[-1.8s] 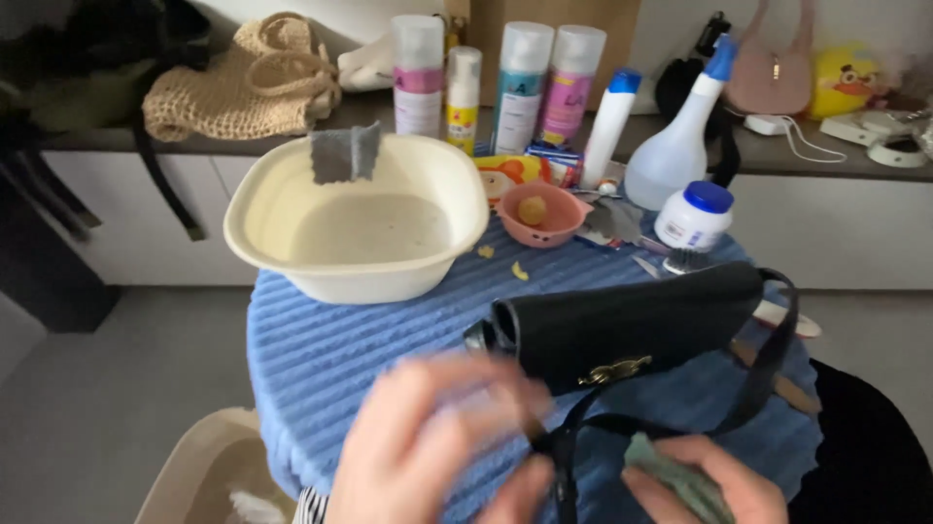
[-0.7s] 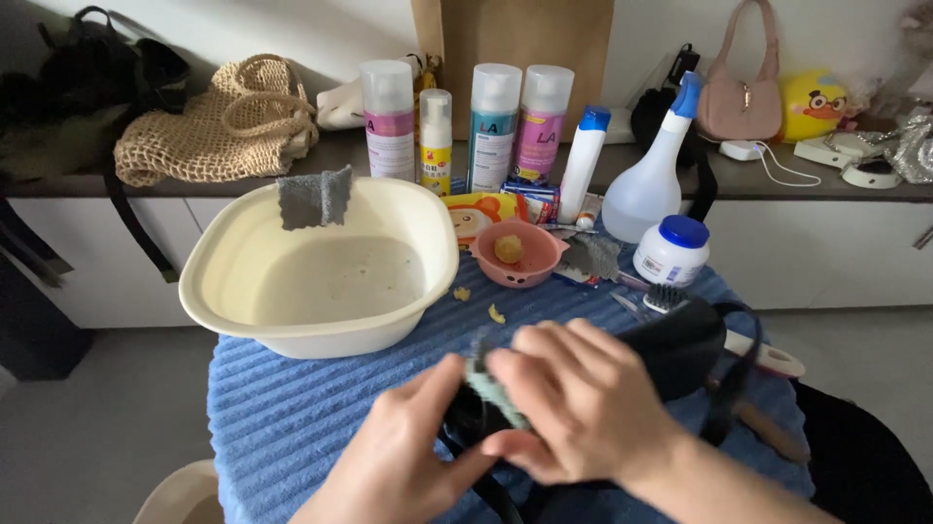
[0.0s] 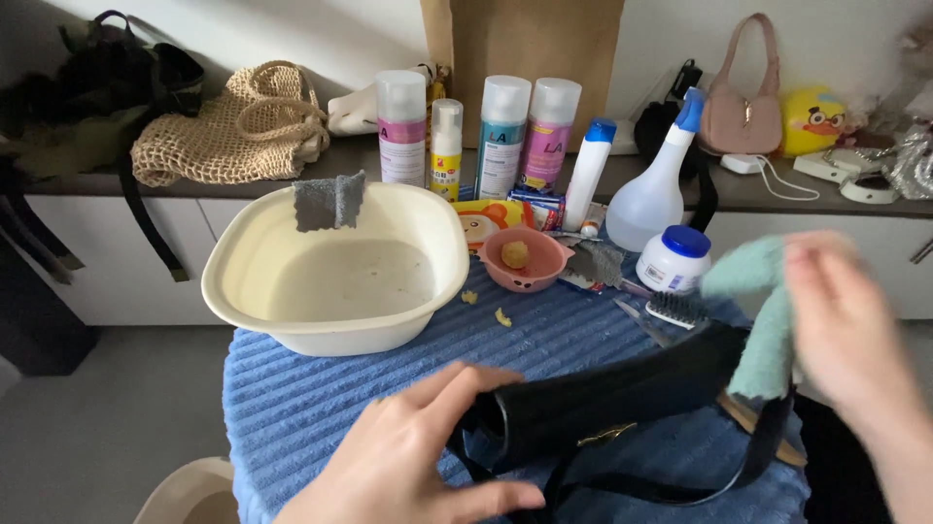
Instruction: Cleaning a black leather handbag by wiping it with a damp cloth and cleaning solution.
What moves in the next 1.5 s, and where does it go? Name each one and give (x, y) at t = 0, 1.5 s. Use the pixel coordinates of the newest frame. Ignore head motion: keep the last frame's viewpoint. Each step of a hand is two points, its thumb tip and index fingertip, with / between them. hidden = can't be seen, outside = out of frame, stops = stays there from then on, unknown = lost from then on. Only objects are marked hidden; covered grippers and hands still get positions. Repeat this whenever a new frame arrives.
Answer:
green cloth: (758, 306) (413, 199)
left hand: (530, 486)/(516, 376) (433, 166)/(422, 161)
right hand: (794, 256)/(774, 268) (442, 185)/(434, 172)

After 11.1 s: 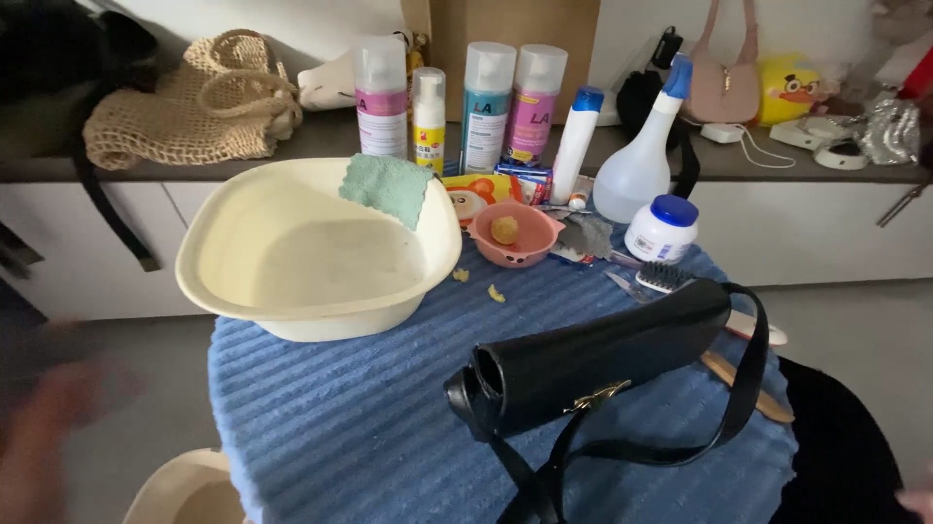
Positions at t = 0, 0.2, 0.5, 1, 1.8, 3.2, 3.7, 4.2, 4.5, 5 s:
black leather handbag: (601, 360) (601, 360) (601, 360) (601, 360) (555, 374) (565, 351) (564, 350) (547, 373) (548, 359) (547, 373)
gray and pink cloth: hidden (524, 411) (703, 335) (720, 313) (596, 371) (531, 394) (598, 290) (573, 337) (590, 286) (518, 364)

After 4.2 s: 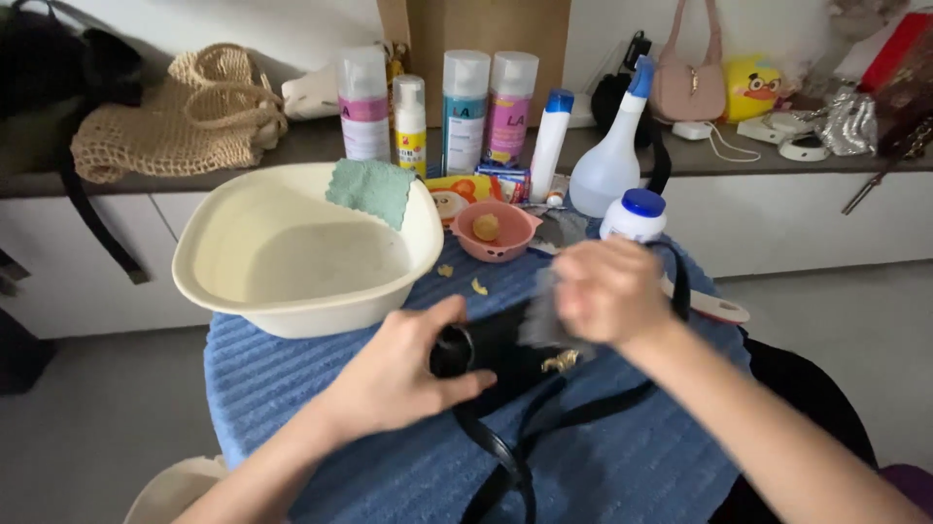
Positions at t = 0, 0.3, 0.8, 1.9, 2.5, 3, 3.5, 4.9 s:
black leather handbag: (522, 346) (522, 333) (522, 347) (524, 334) (561, 328) (567, 356) (565, 316) (576, 294)
gray and pink cloth: (548, 317) (562, 271) (497, 342) (557, 269) (626, 229) (604, 283) (781, 236) (493, 237)
left hand: (484, 377)/(457, 343) (479, 356)/(446, 333) (482, 384)/(456, 347) (465, 358)/(455, 340) (462, 382)/(529, 341) (508, 344)/(513, 321) (551, 261)/(531, 268) (468, 202)/(505, 199)
right hand: (560, 293)/(558, 277) (545, 210)/(566, 258) (510, 334)/(522, 304) (562, 244)/(565, 244) (649, 195)/(647, 230) (567, 331)/(539, 274) (865, 158)/(801, 150) (538, 201)/(547, 121)

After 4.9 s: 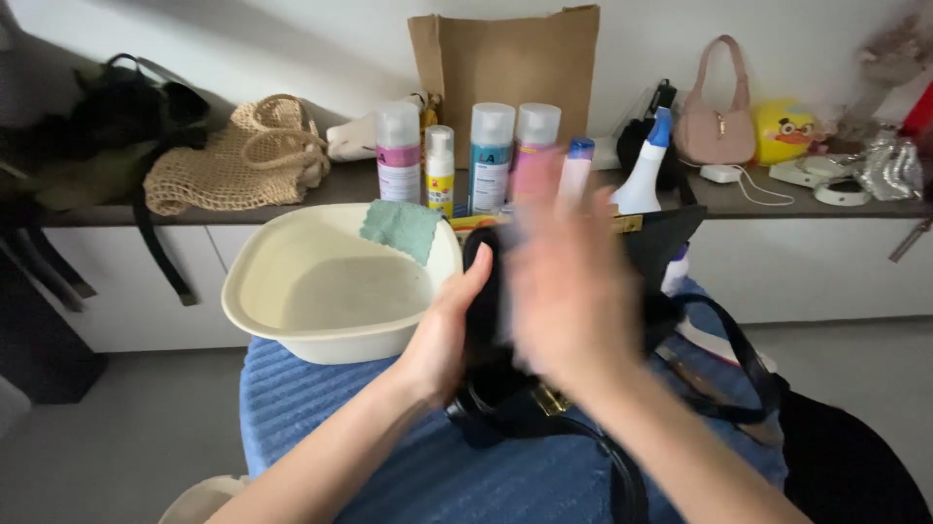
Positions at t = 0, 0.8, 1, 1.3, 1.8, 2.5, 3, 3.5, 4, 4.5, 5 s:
black leather handbag: (583, 342) (593, 313) (575, 298) (540, 328) (582, 299) (554, 328) (541, 332) (583, 345) (550, 341) (541, 314) (551, 303)
gray and pink cloth: (507, 284) (545, 312) (553, 318) (565, 327) hidden hidden hidden hidden (574, 284) (568, 322) (521, 338)
left hand: (485, 251)/(522, 247) (432, 255)/(463, 227) (416, 256)/(485, 232) (481, 269)/(507, 273) (456, 259)/(496, 248) (475, 276)/(530, 284) (480, 281)/(534, 293) (503, 294)/(550, 324) (478, 273)/(530, 284) (512, 302)/(525, 283) (492, 284)/(512, 270)
right hand: (549, 252)/(559, 181) (438, 303)/(449, 192) (443, 361)/(414, 271) (560, 307)/(505, 262) (476, 338)/(459, 255) (587, 207)/(591, 144) (560, 267)/(565, 180) (653, 212)/(614, 196) (582, 235)/(601, 183) (574, 314)/(563, 283) (506, 393)/(507, 363)

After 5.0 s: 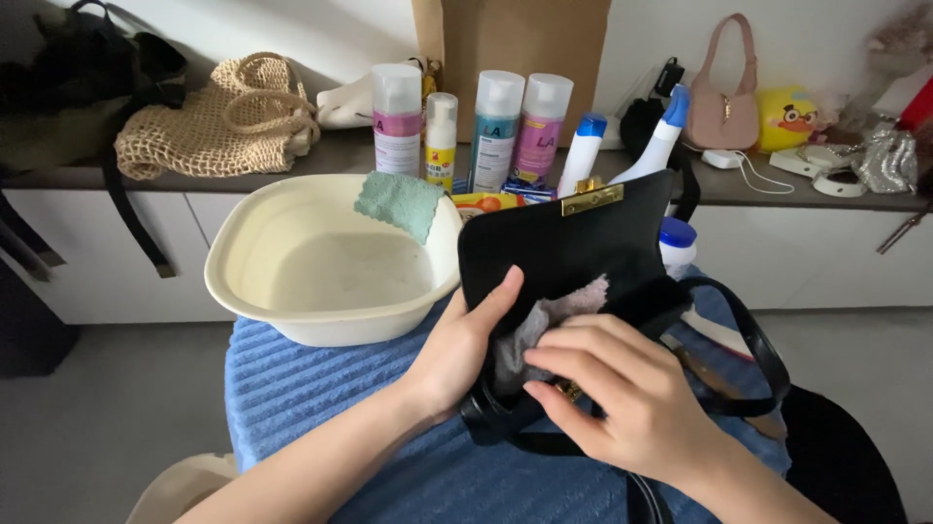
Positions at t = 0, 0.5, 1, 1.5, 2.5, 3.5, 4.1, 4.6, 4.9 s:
black leather handbag: (571, 291) (567, 288) (585, 311) (589, 310) (616, 343) (622, 354) (651, 382) (661, 386) (645, 369)
gray and pink cloth: (542, 329) (565, 317) (678, 281) (541, 378) hidden hidden hidden hidden hidden
left hand: (513, 270)/(528, 254) (519, 275)/(528, 254) (533, 285)/(542, 262) (533, 286)/(547, 314) (542, 307)/(501, 354) (539, 318)/(505, 371) (562, 343)/(523, 387) (574, 350)/(530, 388) (547, 324)/(543, 369)
right hand: (525, 386)/(527, 355) (579, 319)/(576, 299) (686, 277)/(683, 256) (552, 386)/(537, 378) (599, 471)/(612, 429) (638, 391)/(661, 411) (601, 427)/(615, 397) (552, 479)/(565, 500) (595, 468)/(591, 484)

